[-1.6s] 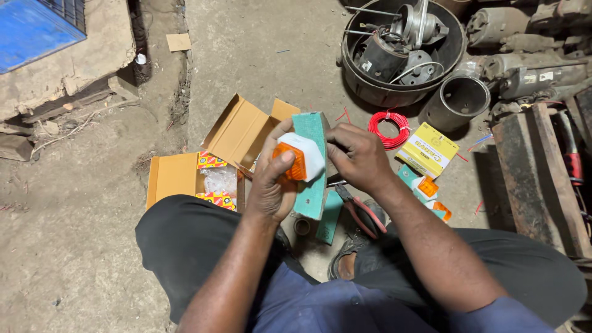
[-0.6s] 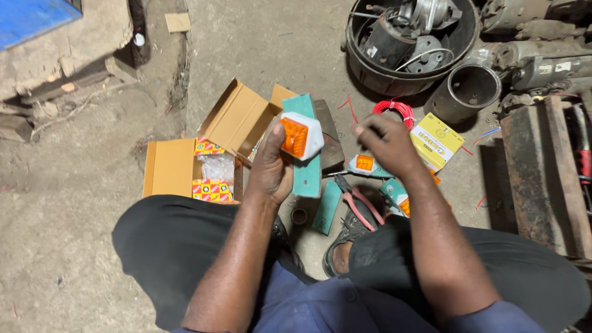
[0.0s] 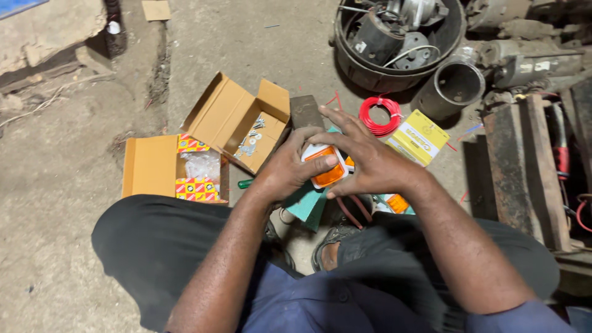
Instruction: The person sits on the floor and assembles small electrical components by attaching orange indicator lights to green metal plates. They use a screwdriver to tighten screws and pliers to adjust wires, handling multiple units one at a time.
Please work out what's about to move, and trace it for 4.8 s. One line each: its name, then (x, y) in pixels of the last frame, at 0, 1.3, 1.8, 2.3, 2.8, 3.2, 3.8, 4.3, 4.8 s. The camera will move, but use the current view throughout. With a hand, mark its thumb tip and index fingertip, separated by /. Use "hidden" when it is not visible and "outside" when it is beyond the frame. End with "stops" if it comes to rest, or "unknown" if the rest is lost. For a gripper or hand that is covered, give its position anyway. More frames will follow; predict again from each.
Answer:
orange indicator light on green metal plate: (321, 170) (359, 122) (370, 114) (393, 92) (379, 90) stops
small colorful patterned cardboard box: (196, 168) (197, 168) (199, 169) (207, 172) (228, 190) (223, 187) (226, 187) (215, 184) (225, 199)
open brown cardboard box of screws: (250, 134) (250, 134) (252, 127) (254, 115) stops
left hand: (335, 161)/(324, 131) (230, 166)/(227, 171) (234, 145)/(226, 146) (255, 170)/(248, 167) (276, 183)/(269, 181) (269, 174)/(266, 173) (274, 172)/(268, 169) (250, 180)/(244, 177) (255, 205)/(252, 204)
right hand: (331, 199)/(313, 139) (349, 129)/(365, 97) (362, 117)/(378, 84) (383, 94)/(394, 66) (370, 91)/(383, 64) (375, 92)/(390, 62) (374, 92)/(389, 63) stops

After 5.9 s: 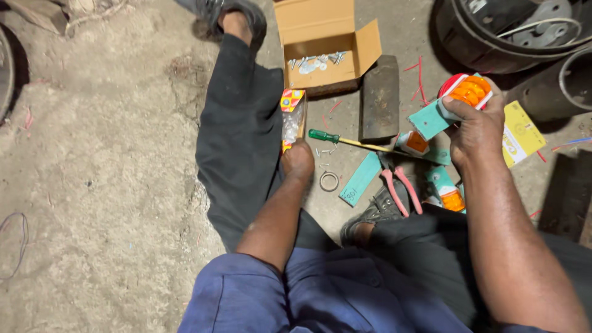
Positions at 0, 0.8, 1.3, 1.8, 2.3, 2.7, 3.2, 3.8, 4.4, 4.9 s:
orange indicator light on green metal plate: (457, 102) (412, 138) (395, 159) (386, 151) (365, 152) (361, 150) (347, 155) (342, 145) (347, 143) (336, 130)
green-handled screwdriver: (353, 142) (353, 142) (358, 147) (348, 177) (406, 155) stops
left hand: (303, 140)/(301, 141) (294, 143)/(293, 136) (325, 143)/(326, 139) (349, 171)/(347, 167) (370, 152)/(368, 149) (359, 134)/(368, 144) (357, 153)/(356, 151) (338, 135)/(347, 141) (346, 137)/(353, 135) (342, 128)/(345, 123)
right hand: (446, 100)/(478, 75) (398, 148)/(424, 109) (383, 169)/(402, 134) (373, 157)/(397, 125) (359, 166)/(391, 124) (367, 161)/(390, 123) (356, 165)/(376, 130) (357, 151)/(350, 155) (357, 164)/(357, 162) (362, 151)/(390, 131)

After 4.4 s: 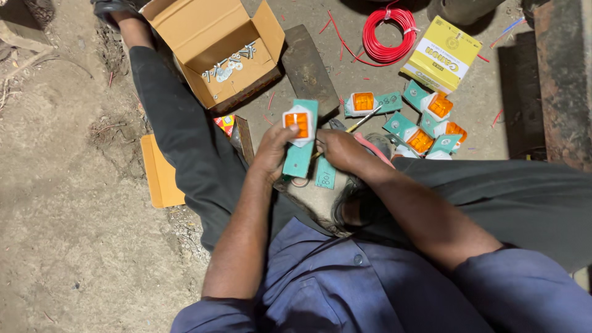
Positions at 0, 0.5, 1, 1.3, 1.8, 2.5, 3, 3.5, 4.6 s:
orange indicator light on green metal plate: (299, 131) (283, 125) (299, 126) (309, 127) (317, 124) (313, 124) (317, 126) (310, 127) (265, 108)
dark rectangular metal block: (309, 70) (308, 74) (294, 67) stops
left hand: (294, 127)/(302, 120) (286, 120)/(289, 112) (304, 124)/(305, 112) (315, 130)/(313, 112) (320, 127)/(320, 111) (314, 127)/(315, 109) (320, 130)/(321, 110) (313, 129)/(313, 111) (270, 111)/(268, 92)
right hand: (320, 144)/(319, 142) (320, 129)/(337, 97) (307, 149)/(305, 93) (308, 149)/(307, 98) (314, 143)/(323, 93) (306, 146)/(323, 94) (313, 142)/(327, 95) (328, 144)/(325, 109) (321, 166)/(321, 166)

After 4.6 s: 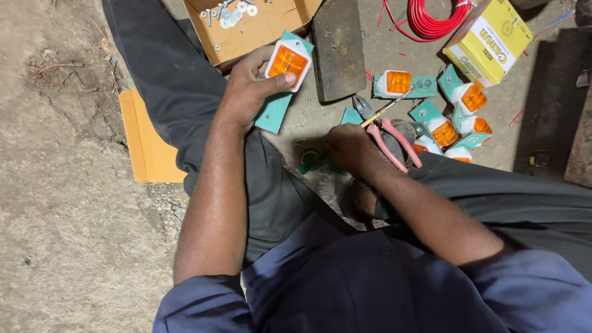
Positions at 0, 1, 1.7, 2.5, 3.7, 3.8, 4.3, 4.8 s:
orange indicator light on green metal plate: (285, 74) (314, 84) (310, 96) stops
pink-handled pliers: (384, 132) (384, 132) (384, 132) (384, 132) (394, 105) (381, 97) (360, 95) (354, 99)
small metal nail: hidden hidden (350, 82) (329, 75) hidden hidden hidden hidden
left hand: (294, 79)/(288, 53) (319, 91)/(317, 71) (316, 99)/(316, 86) (319, 99)/(317, 88) stops
right hand: (328, 145)/(327, 144) (298, 146)/(292, 137) (355, 86)/(352, 81) (334, 84)/(332, 74) (392, 141)/(392, 134) (376, 123)/(376, 116) (363, 109)/(358, 103) (368, 108)/(363, 96)

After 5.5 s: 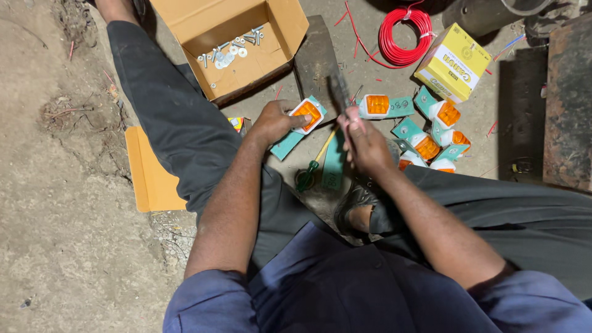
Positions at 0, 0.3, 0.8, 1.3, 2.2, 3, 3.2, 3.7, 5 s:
orange indicator light on green metal plate: (303, 120) (303, 121) (302, 122) (270, 92) (319, 107) (310, 98) (315, 108) (313, 109) (310, 113)
pink-handled pliers: (350, 109) (349, 123) (343, 114) (368, 147) (369, 158) stops
left hand: (308, 120)/(305, 113) (309, 122)/(306, 118) (307, 120)/(302, 115) (276, 94)/(267, 72) (302, 124)/(304, 102) (301, 115)/(297, 94) (307, 120)/(303, 107) (308, 118)/(302, 107) (306, 124)/(304, 108)
right hand: (353, 124)/(344, 119) (345, 128)/(349, 123) (347, 129)/(355, 126) (372, 161)/(383, 147) (369, 72)/(338, 86) (279, 154)/(281, 148) (280, 157)/(280, 152) (335, 109)/(335, 104) (324, 124)/(318, 98)

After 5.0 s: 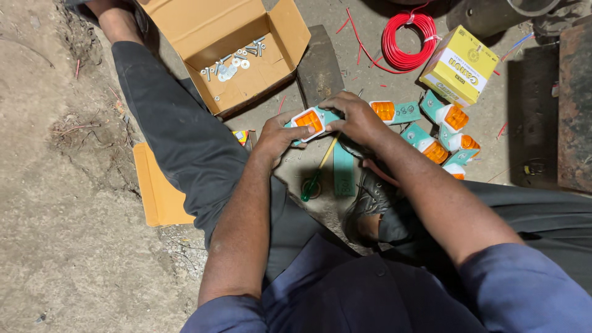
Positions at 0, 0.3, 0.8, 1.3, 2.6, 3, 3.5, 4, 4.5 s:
orange indicator light on green metal plate: (314, 121) (314, 121) (315, 118) (316, 117) (320, 115) (304, 104) (307, 121) (389, 128) (477, 72)
green-handled screwdriver: (327, 154) (327, 154) (327, 154) (327, 154) (327, 154) (327, 154) (327, 154) (338, 132) (320, 135)
pink-handled pliers: (377, 170) (377, 170) (377, 170) (374, 160) (346, 135) (376, 148) (365, 159) (375, 171) (375, 171)
left hand: (311, 132)/(308, 116) (311, 132)/(309, 119) (311, 131)/(308, 117) (312, 129)/(310, 117) (316, 128)/(315, 118) (299, 118)/(297, 106) (300, 133)/(301, 127) (345, 151)/(334, 145) (305, 163)/(297, 159)
right hand: (328, 132)/(322, 106) (325, 139)/(319, 109) (348, 126)/(354, 119) (377, 175)/(383, 165) (346, 139)/(348, 134) (373, 158)/(381, 149) (365, 173)/(376, 158) (376, 134)/(385, 111) (450, 92)/(475, 51)

